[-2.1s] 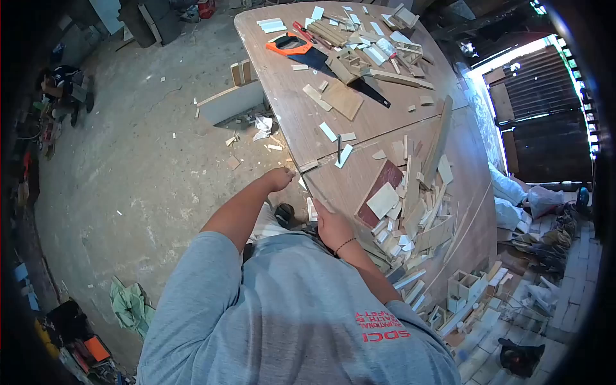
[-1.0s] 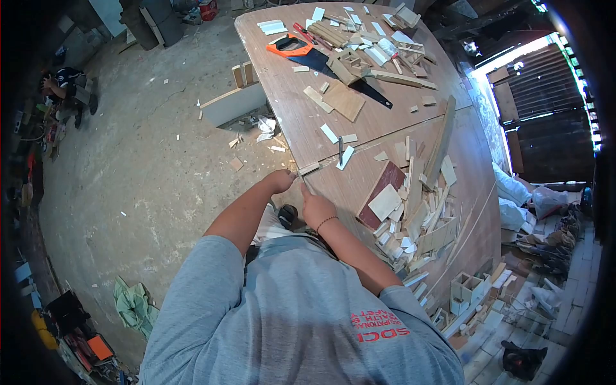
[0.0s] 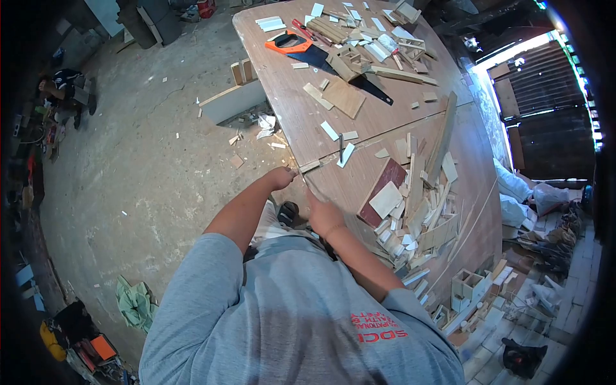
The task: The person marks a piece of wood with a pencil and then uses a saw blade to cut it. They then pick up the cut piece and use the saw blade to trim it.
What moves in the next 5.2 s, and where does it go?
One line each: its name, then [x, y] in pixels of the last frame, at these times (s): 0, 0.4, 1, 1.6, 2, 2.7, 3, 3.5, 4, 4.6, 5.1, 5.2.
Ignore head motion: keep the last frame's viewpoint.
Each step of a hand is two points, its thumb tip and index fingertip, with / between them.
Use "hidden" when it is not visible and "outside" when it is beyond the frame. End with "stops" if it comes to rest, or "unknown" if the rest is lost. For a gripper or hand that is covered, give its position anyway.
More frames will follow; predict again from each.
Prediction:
thin saw blade with dark handle: [299, 168] [298, 169] [297, 166] [297, 165] [305, 184] [310, 193] [290, 153] [298, 173] [302, 173] [299, 161] [296, 156] [299, 161]
left hand: [298, 171]/[292, 179] [296, 182]/[288, 182] [293, 179]/[286, 179] [290, 179]/[285, 179] [289, 179]/[285, 179] [288, 180]/[286, 180] [287, 180]/[286, 180] [290, 179]/[287, 178] stops
right hand: [313, 208]/[309, 189] [313, 208]/[309, 190] [312, 204]/[309, 188] [309, 201]/[305, 183] [317, 219]/[313, 201] [322, 230]/[318, 213] [302, 187]/[300, 171] [314, 206]/[309, 192] [320, 205]/[317, 190] [315, 195]/[311, 182] [312, 186]/[305, 171] [316, 193]/[309, 178]

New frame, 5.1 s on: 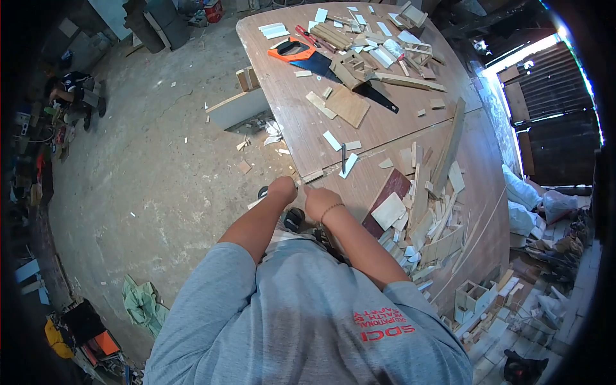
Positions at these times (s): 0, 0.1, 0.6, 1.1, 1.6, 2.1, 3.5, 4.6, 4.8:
thin saw blade with dark handle: [295, 167] [299, 173] [294, 163] [297, 170] [301, 178] [296, 169] [305, 200] [295, 178] [293, 170]
right hand: [311, 198]/[305, 183] [315, 206]/[308, 190] [306, 195]/[303, 179] [308, 203]/[305, 186] [311, 210]/[308, 192] [308, 201]/[305, 185] [324, 238]/[326, 226] [312, 210]/[311, 201] [306, 200]/[307, 191]

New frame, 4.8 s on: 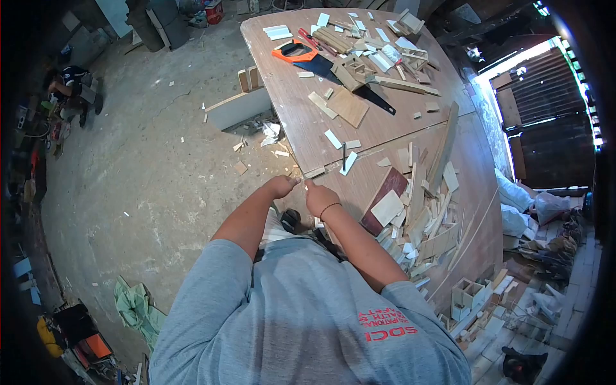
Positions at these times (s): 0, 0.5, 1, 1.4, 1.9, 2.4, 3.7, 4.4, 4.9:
thin saw blade with dark handle: [296, 165] [300, 168] [305, 176] [305, 180] [301, 171] [305, 182] [297, 161] [309, 190] [310, 193]
right hand: [310, 194]/[310, 186] [315, 197]/[314, 187] [318, 207]/[319, 195] [322, 207]/[322, 197] [313, 200]/[314, 189] [322, 212]/[323, 201] [310, 194]/[309, 182] [320, 222]/[318, 208] [322, 223]/[321, 210]

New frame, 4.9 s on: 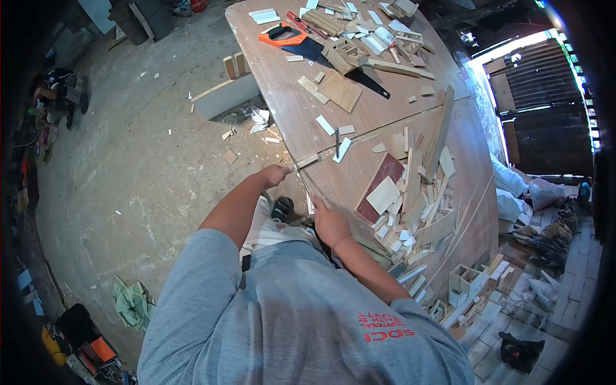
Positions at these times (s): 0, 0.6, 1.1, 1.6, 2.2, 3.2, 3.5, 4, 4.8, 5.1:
thin saw blade with dark handle: [303, 183] [287, 150] [285, 147] [289, 151] [292, 157] [298, 172] [308, 188] [343, 170] [312, 202] [310, 204]
left hand: [292, 167]/[282, 180] [293, 168]/[284, 178] [293, 166]/[282, 177] [292, 168]/[284, 178] [292, 166]/[284, 180] [292, 166]/[283, 179] [292, 165]/[284, 179] [294, 167]/[283, 180] [301, 176]/[283, 182] [302, 181]/[283, 184]
right hand: [316, 215]/[315, 201] [303, 177]/[301, 169] [299, 173]/[297, 164] [301, 179]/[300, 167] [305, 189]/[305, 177] [305, 207]/[304, 192] [322, 220]/[322, 203] [349, 229]/[340, 224] [336, 231]/[336, 216] [331, 237]/[328, 219]

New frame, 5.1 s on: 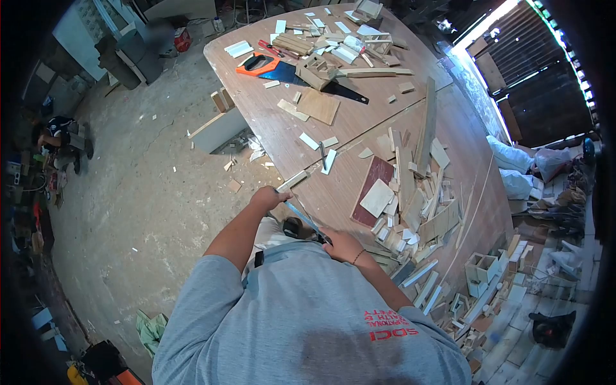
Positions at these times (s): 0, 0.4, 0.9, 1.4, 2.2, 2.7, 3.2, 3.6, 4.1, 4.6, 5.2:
thin saw blade with dark handle: [301, 217] [298, 215] [310, 208] [298, 201] [274, 170] [294, 198] [286, 187] [286, 184] [298, 204] [282, 180] [274, 167]
left hand: [293, 196]/[277, 202] [292, 198]/[278, 202] [276, 182]/[278, 197] [280, 189]/[275, 200] [278, 186]/[274, 201] [278, 185]/[272, 201] [279, 187]/[274, 204] stops
right hand: [326, 245]/[321, 228] [326, 237]/[320, 220] [340, 239]/[339, 228] [318, 231]/[316, 215] [289, 200]/[283, 182] [314, 240]/[306, 219] [304, 223]/[296, 202] [301, 221]/[294, 200] [317, 240]/[311, 220] [300, 211]/[293, 193] [293, 192]/[287, 179]

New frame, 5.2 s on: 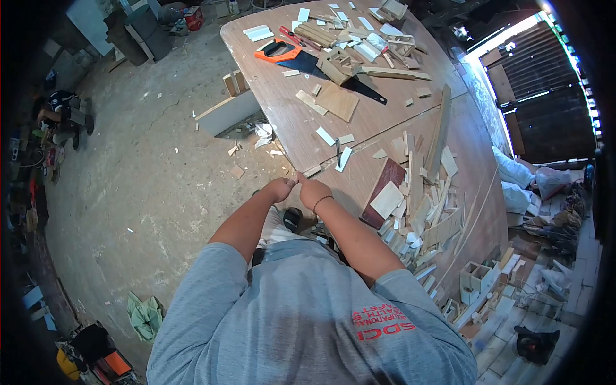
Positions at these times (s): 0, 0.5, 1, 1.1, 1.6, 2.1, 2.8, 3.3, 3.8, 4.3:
thin saw blade with dark handle: [290, 160] [293, 167] [304, 185] [295, 171] [310, 198] [304, 186] [299, 181] [290, 163] [295, 171] [307, 192]
right hand: [308, 188]/[301, 174] [309, 193]/[303, 179] [324, 219]/[317, 200] [314, 200]/[307, 184] [328, 235]/[323, 215] [322, 223]/[316, 202] [318, 213]/[312, 197] [303, 190]/[299, 175] [309, 198]/[304, 181] [327, 234]/[320, 212]

